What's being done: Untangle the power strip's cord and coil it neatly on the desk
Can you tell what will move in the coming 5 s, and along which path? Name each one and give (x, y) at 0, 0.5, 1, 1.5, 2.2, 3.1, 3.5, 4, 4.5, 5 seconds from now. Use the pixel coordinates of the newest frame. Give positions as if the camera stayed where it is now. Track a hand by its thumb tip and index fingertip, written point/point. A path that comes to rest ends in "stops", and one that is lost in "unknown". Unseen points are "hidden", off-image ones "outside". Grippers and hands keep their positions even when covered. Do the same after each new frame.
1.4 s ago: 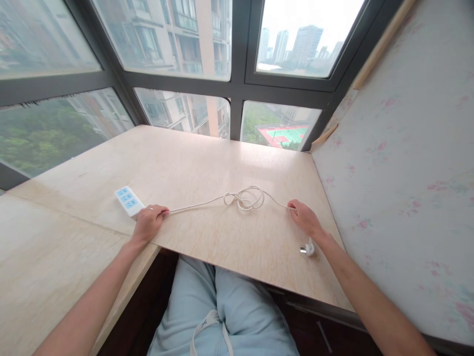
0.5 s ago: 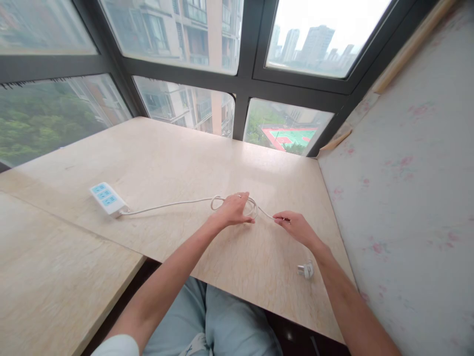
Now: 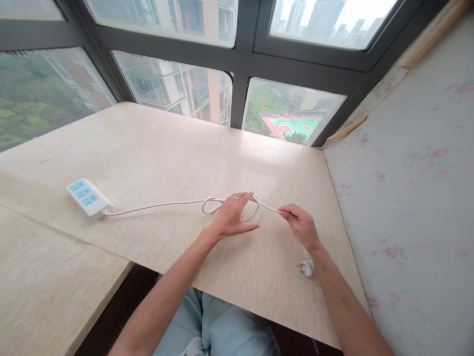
white power strip with cord: (89, 197) (94, 200) (94, 202) (96, 203) (99, 202) (94, 204) (91, 206) (94, 205) (88, 203) (83, 206)
left hand: (258, 226)/(256, 193) (271, 236)/(265, 201) (255, 215)/(255, 214) (255, 212)/(256, 211) (231, 199)/(232, 197) (210, 189)/(210, 186) (202, 183)/(203, 180) (156, 171)/(156, 173) unknown
right hand: (282, 211)/(278, 212) (272, 215)/(272, 213) (265, 222)/(270, 209) (270, 218)/(272, 210) (269, 218)/(271, 205) (265, 219)/(265, 218) (257, 225)/(262, 218) (257, 227)/(261, 219) (257, 232)/(263, 221) (258, 232)/(263, 220)

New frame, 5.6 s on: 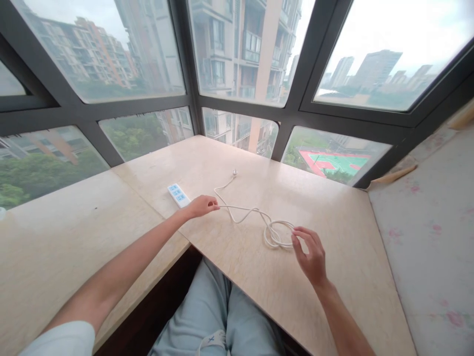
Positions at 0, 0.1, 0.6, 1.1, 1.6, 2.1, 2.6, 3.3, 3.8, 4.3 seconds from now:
white power strip with cord: (179, 196) (179, 196) (176, 196) (167, 196) (169, 196) (170, 196) (170, 197) (174, 196) stops
left hand: (220, 207)/(216, 209) (219, 205)/(216, 208) (216, 198)/(215, 200) (214, 203)/(215, 207) (215, 215)/(218, 207) (249, 222)/(251, 221) (245, 221)/(245, 221) (246, 218)/(246, 219) (248, 216)/(249, 216) (250, 217)/(251, 218)
right hand: (290, 239)/(289, 233) (262, 239)/(257, 233) (227, 214)/(225, 210) (244, 196)/(248, 201) (278, 149)/(278, 153) (267, 154)/(269, 156) (248, 162)/(249, 170) (252, 193)/(255, 187) (247, 238)/(246, 231) (251, 230)/(250, 231)

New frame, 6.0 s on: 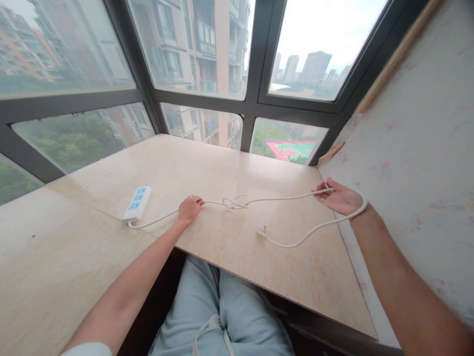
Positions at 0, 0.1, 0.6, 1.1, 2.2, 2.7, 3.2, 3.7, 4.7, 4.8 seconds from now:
white power strip with cord: (137, 203) (136, 203) (134, 203) (128, 202) (124, 206) (127, 204) (134, 203) (135, 203) (144, 203) (143, 203)
left hand: (203, 201)/(203, 204) (200, 203)/(201, 205) (211, 209)/(215, 196) (237, 230)/(232, 210) (203, 198)/(205, 197) (186, 187)/(188, 209) (183, 195)/(189, 212) (188, 199)/(195, 213) (229, 192)/(227, 198) (231, 194)/(229, 199)

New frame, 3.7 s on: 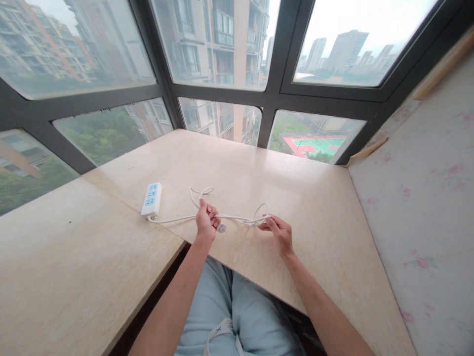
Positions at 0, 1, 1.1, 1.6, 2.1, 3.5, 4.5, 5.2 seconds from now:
white power strip with cord: (152, 199) (160, 199) (159, 199) (159, 199) (161, 200) (164, 200) stops
left hand: (203, 196)/(209, 211) (245, 191)/(243, 198) (247, 193)/(245, 199) (257, 203)/(254, 203) (253, 205)/(253, 202) (253, 203)/(252, 201) (272, 227)/(263, 219) (254, 208)/(252, 211)
right hand: (267, 217)/(262, 218) (271, 213)/(270, 221) (271, 213)/(267, 220) (271, 209)/(265, 217) (273, 215)/(274, 231) (265, 220)/(264, 212) (270, 217)/(268, 208) (287, 212)/(284, 206)

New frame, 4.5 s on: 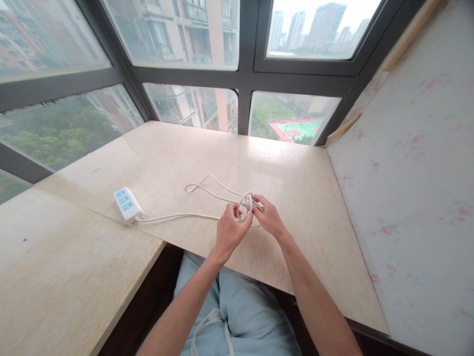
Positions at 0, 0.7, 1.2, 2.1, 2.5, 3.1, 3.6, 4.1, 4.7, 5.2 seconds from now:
white power strip with cord: (128, 204) (125, 204) (119, 205) (120, 205) (118, 205) (120, 205) (118, 206) (118, 206) (120, 206) (99, 211)
left hand: (251, 217)/(242, 209) (231, 199)/(230, 203) (223, 195)/(225, 201) (218, 192)/(219, 196) (224, 197)/(224, 201) (223, 198)/(223, 203) (222, 196)/(223, 201) (205, 198)/(206, 203) (222, 223)/(211, 203) (170, 216)/(174, 220)
right hand: (248, 207)/(247, 198) (264, 200)/(262, 194) (285, 191)/(275, 190) (259, 213)/(256, 197) (242, 217)/(247, 191) (257, 198)/(256, 200) (282, 191)/(280, 194) (296, 187)/(292, 195) (302, 187)/(299, 194) (313, 187)/(313, 194)

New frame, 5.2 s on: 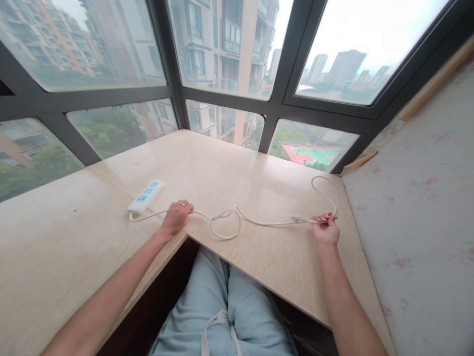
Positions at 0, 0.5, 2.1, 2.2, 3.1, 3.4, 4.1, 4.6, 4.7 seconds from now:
white power strip with cord: (146, 196) (128, 195) (130, 193) (130, 193) (135, 194) (136, 194) (141, 197) stops
left hand: (195, 213)/(197, 216) (167, 204)/(170, 206) (214, 213)/(214, 198) (216, 212)/(215, 200) (234, 218)/(234, 216) (239, 214)/(238, 220) (207, 195)/(207, 203) (220, 199)/(219, 203) (224, 202)/(223, 204)
right hand: (329, 210)/(328, 216) (345, 188)/(351, 188) (331, 226)/(333, 238) unknown

